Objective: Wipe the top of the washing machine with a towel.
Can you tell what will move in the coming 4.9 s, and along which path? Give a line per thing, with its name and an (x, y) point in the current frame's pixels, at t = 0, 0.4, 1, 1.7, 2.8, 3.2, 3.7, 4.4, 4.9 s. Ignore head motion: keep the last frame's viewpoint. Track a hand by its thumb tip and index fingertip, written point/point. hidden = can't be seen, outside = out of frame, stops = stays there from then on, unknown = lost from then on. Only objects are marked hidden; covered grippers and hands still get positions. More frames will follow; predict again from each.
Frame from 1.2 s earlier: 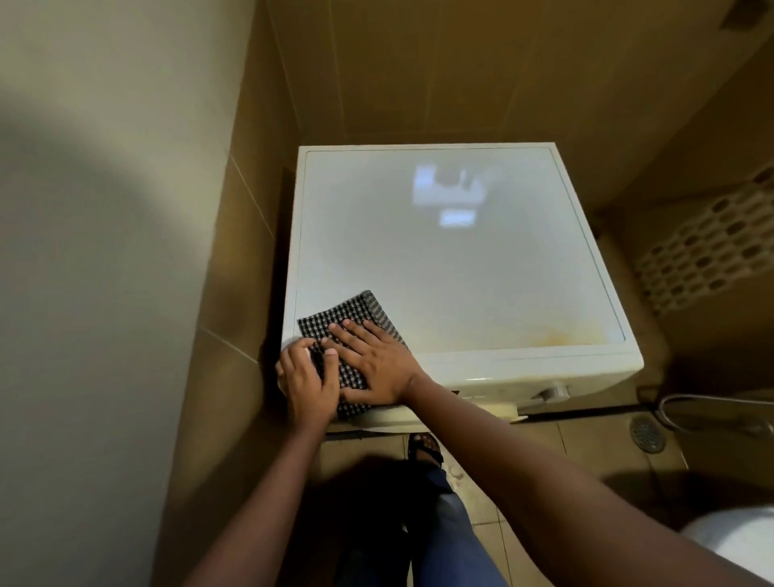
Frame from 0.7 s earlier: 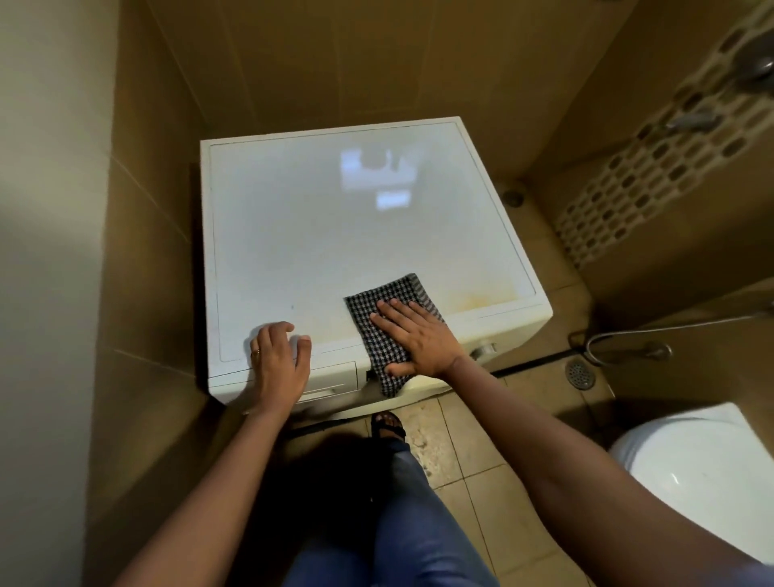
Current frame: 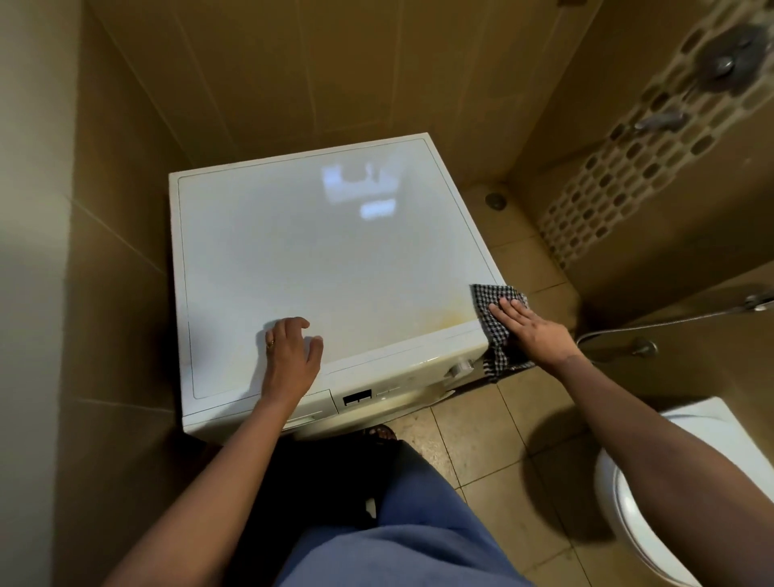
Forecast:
black and white checkered towel: (499, 324) (500, 306) (383, 319) (369, 313) (383, 333) (394, 335) (416, 340) outside outside
left hand: (310, 342)/(304, 333) (357, 297)/(358, 294) (352, 284)/(368, 292) (335, 288)/(341, 288) (348, 343)/(350, 331) (377, 330)/(340, 338) (390, 346)/(386, 344) (768, 425)/(761, 403) outside
right hand: (513, 343)/(495, 300) (507, 293)/(498, 289) (398, 287)/(399, 287) (398, 295)/(387, 293) (413, 320)/(402, 311) (407, 309)/(424, 318) (437, 343)/(421, 331) outside outside

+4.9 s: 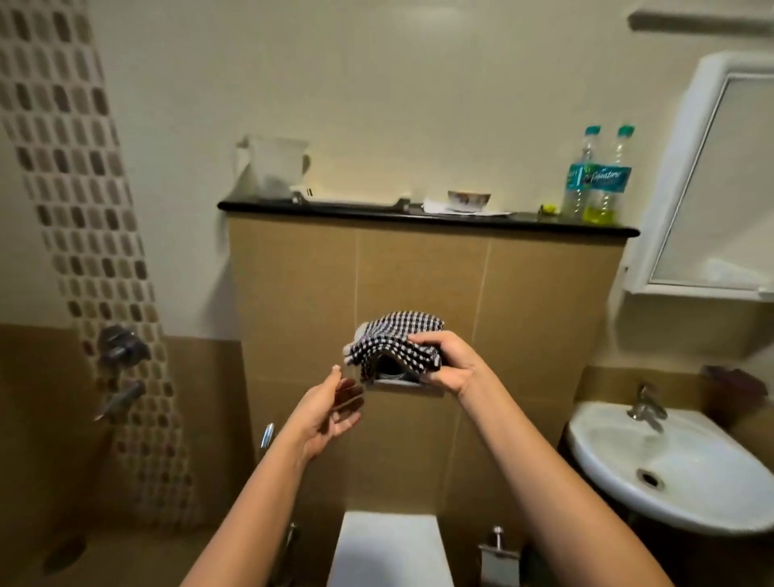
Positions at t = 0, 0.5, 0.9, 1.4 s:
black and white checkered towel: (392, 343) (364, 190) (340, 166) (364, 198)
left hand: (341, 367)/(358, 382) (341, 285)/(344, 288) (319, 263)/(323, 267) (324, 275)/(326, 275)
right hand: (407, 345)/(394, 339) (378, 183)/(371, 178) (352, 160)/(344, 159) (378, 192)/(387, 186)

